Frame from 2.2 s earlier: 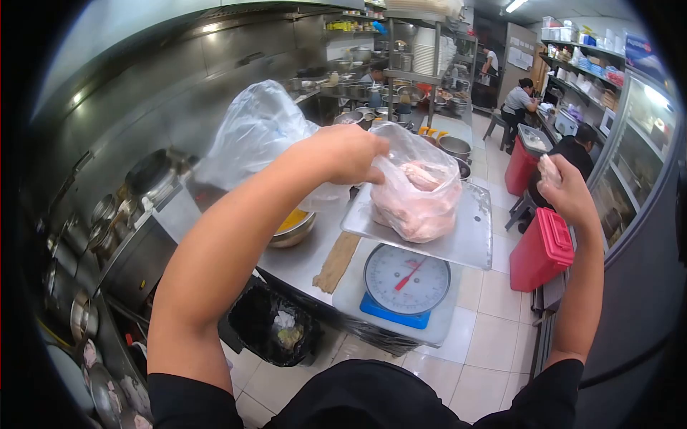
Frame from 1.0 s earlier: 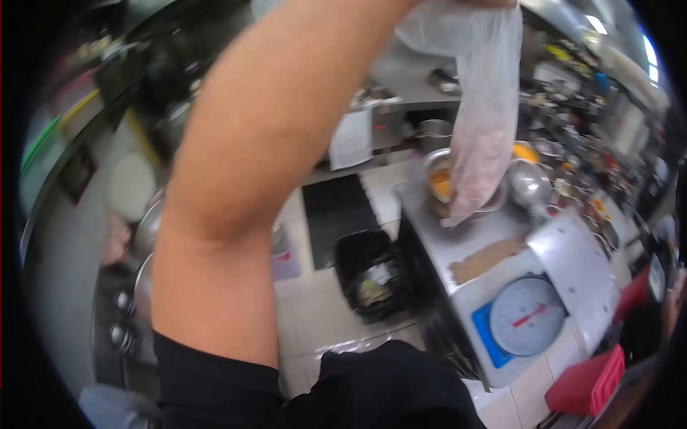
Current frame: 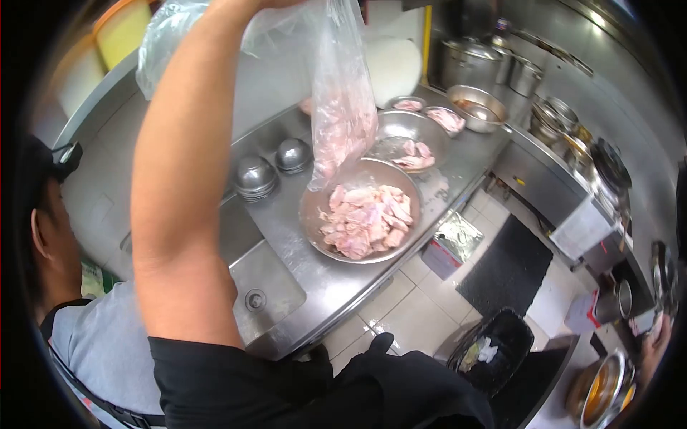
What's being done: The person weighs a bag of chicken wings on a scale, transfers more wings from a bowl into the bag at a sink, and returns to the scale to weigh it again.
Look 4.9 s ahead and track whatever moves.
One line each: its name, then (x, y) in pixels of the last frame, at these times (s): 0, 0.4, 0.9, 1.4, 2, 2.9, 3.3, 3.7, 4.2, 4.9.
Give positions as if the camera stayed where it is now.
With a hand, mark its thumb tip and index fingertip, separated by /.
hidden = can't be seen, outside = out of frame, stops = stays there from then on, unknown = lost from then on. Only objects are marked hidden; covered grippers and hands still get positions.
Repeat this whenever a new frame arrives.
clear plastic bag full of chicken wings: (343, 123) (286, 150) (281, 172) stops
bunch of empty clear plastic bags: (172, 43) (197, 113) (200, 197) (252, 129) (499, 323) (503, 335) (506, 312) (514, 315) (507, 323) (491, 330)
raw chicken wing piece: (657, 324) (630, 241) (603, 234) (603, 254) (618, 350) (591, 355) (575, 313) (549, 293) (559, 286) (586, 264)
left hand: outside (273, 72)/(266, 73) (247, 155)/(243, 158) (240, 57)/(243, 63) (525, 288)/(529, 282) (533, 287)/(532, 290) (527, 260)/(528, 261) (531, 264)/(536, 267) (520, 283)/(525, 288) (494, 302)/(501, 298)

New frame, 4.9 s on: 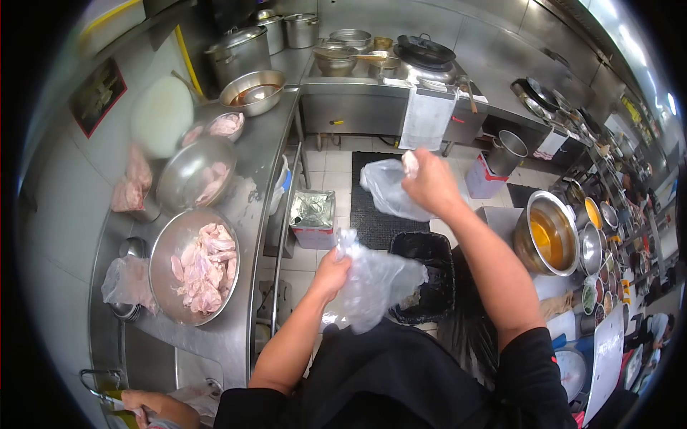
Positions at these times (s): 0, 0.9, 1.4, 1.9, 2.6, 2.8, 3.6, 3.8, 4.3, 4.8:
bunch of empty clear plastic bags: (370, 282) (343, 317) (343, 331) (199, 354) (156, 370) (166, 363) (180, 365) stops
single clear plastic bag: (391, 189) (380, 201) (334, 259) (192, 290) (121, 324) (130, 316) (146, 324) stops
raw chicken wing piece: (410, 164) (397, 174) (343, 228) (181, 266) hidden hidden hidden hidden hidden hidden
raw chicken wing piece: hidden hidden hidden hidden hidden hidden (177, 274) (147, 288) hidden hidden
left hand: (351, 259)/(357, 249) (339, 276)/(336, 282) (325, 271)/(321, 271) (155, 291)/(158, 291) (105, 337)/(111, 340) (120, 334)/(126, 338) (138, 341)/(149, 345) (142, 344)/(153, 349) (132, 334)/(139, 333) (134, 339)/(142, 337)
right hand: (410, 177)/(413, 163) (398, 190)/(402, 174) (349, 244)/(346, 222) (191, 281)/(173, 265) (118, 324)/(112, 291) (113, 305)/(114, 295) (181, 270)/(176, 270) (154, 284)/(148, 284) (189, 254)/(187, 252) (178, 260)/(177, 253)

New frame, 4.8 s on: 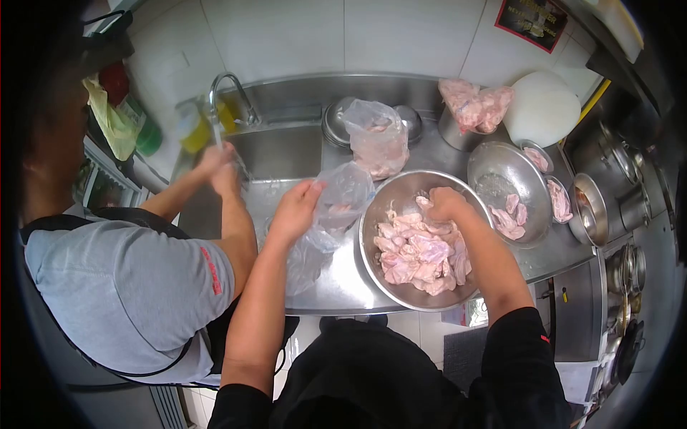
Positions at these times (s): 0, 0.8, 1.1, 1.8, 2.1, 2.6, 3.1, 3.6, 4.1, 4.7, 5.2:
bunch of empty clear plastic bags: (307, 261) (312, 250) (318, 250) (312, 264) (304, 268) (307, 286) (315, 283) (322, 280) (320, 281) stops
handful of raw chicken wings: hidden hidden hidden (393, 222) (408, 198) (447, 185) (406, 177) hidden hidden hidden hidden
left hand: (319, 187)/(324, 191) (321, 175)/(329, 176) (325, 175)/(333, 176) (317, 189)/(325, 189) (313, 200)/(318, 197) (326, 223)/(327, 213) (319, 217)/(323, 209) (315, 208)/(323, 202) stops
right hand: (429, 211)/(434, 203) (397, 230)/(405, 221) (385, 245)/(392, 226) (399, 234)/(399, 217) (412, 215)/(413, 202) (447, 195)/(444, 183) (409, 192)/(401, 178) (360, 199)/(353, 186) (419, 229)/(416, 217) (402, 228)/(413, 212) (383, 244)/(392, 221)

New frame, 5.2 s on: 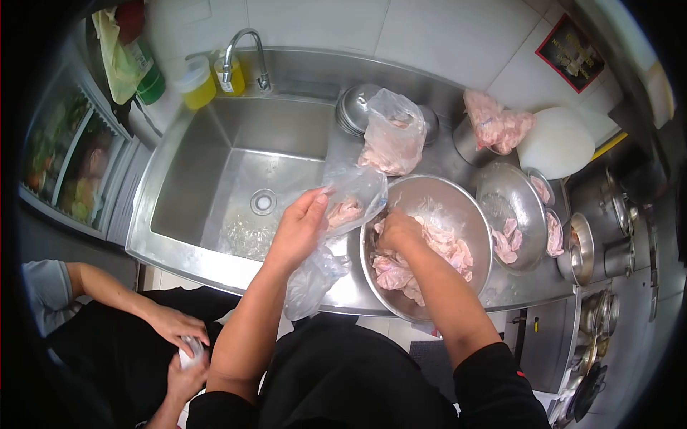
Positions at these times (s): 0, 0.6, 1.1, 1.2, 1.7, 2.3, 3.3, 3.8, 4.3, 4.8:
bunch of empty clear plastic bags: (312, 280) (306, 285) (308, 286) (309, 283) (318, 276) (297, 249) (305, 225) (309, 232) (311, 240) (311, 241)
single clear plastic bag: (352, 202) (345, 203) (346, 205) (347, 204) (346, 206) (340, 188) (355, 168) (358, 174) (363, 178) (360, 179)
handful of raw chicken wings: hidden (379, 231) (388, 232) (389, 226) (377, 171) hidden hidden hidden hidden hidden
left hand: (326, 196)/(334, 194) (312, 201)/(323, 197) (308, 203)/(320, 199) (310, 200)/(322, 197) (317, 191)/(328, 187) (305, 166)/(315, 171) (327, 139)/(336, 147) (332, 144)/(338, 154) (335, 154)/(344, 162) (332, 153)/(340, 161)
right hand: (382, 244)/(393, 222) (380, 247)/(386, 222) (376, 216)/(369, 221) (384, 211)/(373, 215) (381, 167)/(375, 153) (395, 182)/(394, 178) (404, 236)/(411, 214) (429, 218)/(436, 208) (418, 277)/(419, 232) (456, 239)/(466, 221)

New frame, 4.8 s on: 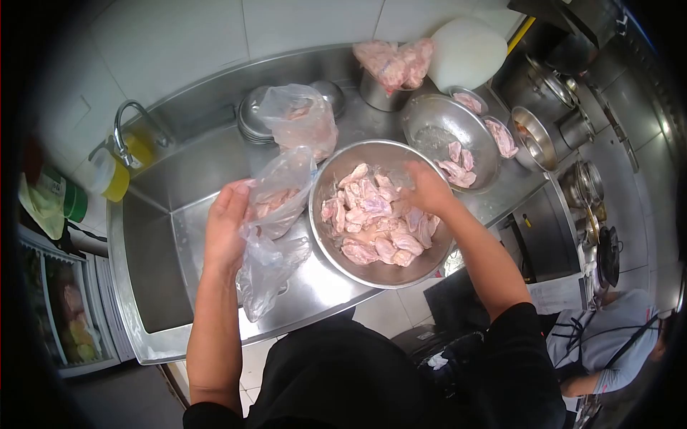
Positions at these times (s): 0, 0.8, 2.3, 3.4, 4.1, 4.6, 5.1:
bunch of empty clear plastic bags: (270, 273) (275, 278) (273, 277) (279, 280) (281, 282) (280, 285) (276, 288)
left hand: (243, 185)/(256, 186) (253, 187)/(266, 188) (250, 189)/(263, 190) (260, 191)/(272, 193) (262, 194)/(273, 197) (262, 195)/(274, 197) (256, 201)/(267, 202)
right hand: (406, 193)/(407, 170) (410, 242)/(406, 216) (408, 240)/(402, 204) (407, 212)/(410, 198) (415, 206)/(422, 190) (383, 248)/(373, 224) (382, 263)/(380, 247)

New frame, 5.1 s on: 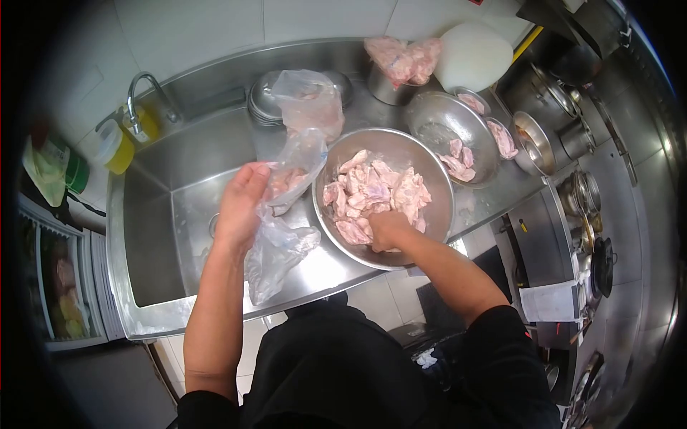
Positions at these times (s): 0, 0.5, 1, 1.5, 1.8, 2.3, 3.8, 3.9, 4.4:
bunch of empty clear plastic bags: (276, 255) (274, 256) (264, 260) (264, 262) (264, 261) (261, 259) (273, 245) (272, 245) (257, 231)
single clear plastic bag: (293, 174) (293, 173) (297, 174) (291, 175) (292, 175) (286, 170) (274, 163) (284, 173) (286, 163)
handful of raw chicken wings: hidden (406, 199) (388, 233) (383, 237) (383, 243) (366, 212) (299, 171) (298, 171) hidden
left hand: (266, 167)/(276, 170) (264, 167)/(272, 168) (275, 176)/(282, 184) (268, 176)/(277, 184) (270, 176)/(278, 184) (262, 170)/(269, 179) (252, 156)/(262, 155) (258, 158)/(268, 157) (240, 145)/(250, 150)
right hand: (380, 247)/(379, 232) (410, 222)/(412, 190) (404, 245)/(396, 226) (397, 255)/(390, 236) (399, 261)/(383, 241) (374, 196)/(351, 197) (286, 152)/(280, 174) (284, 152)/(280, 172) (337, 147)/(332, 161)

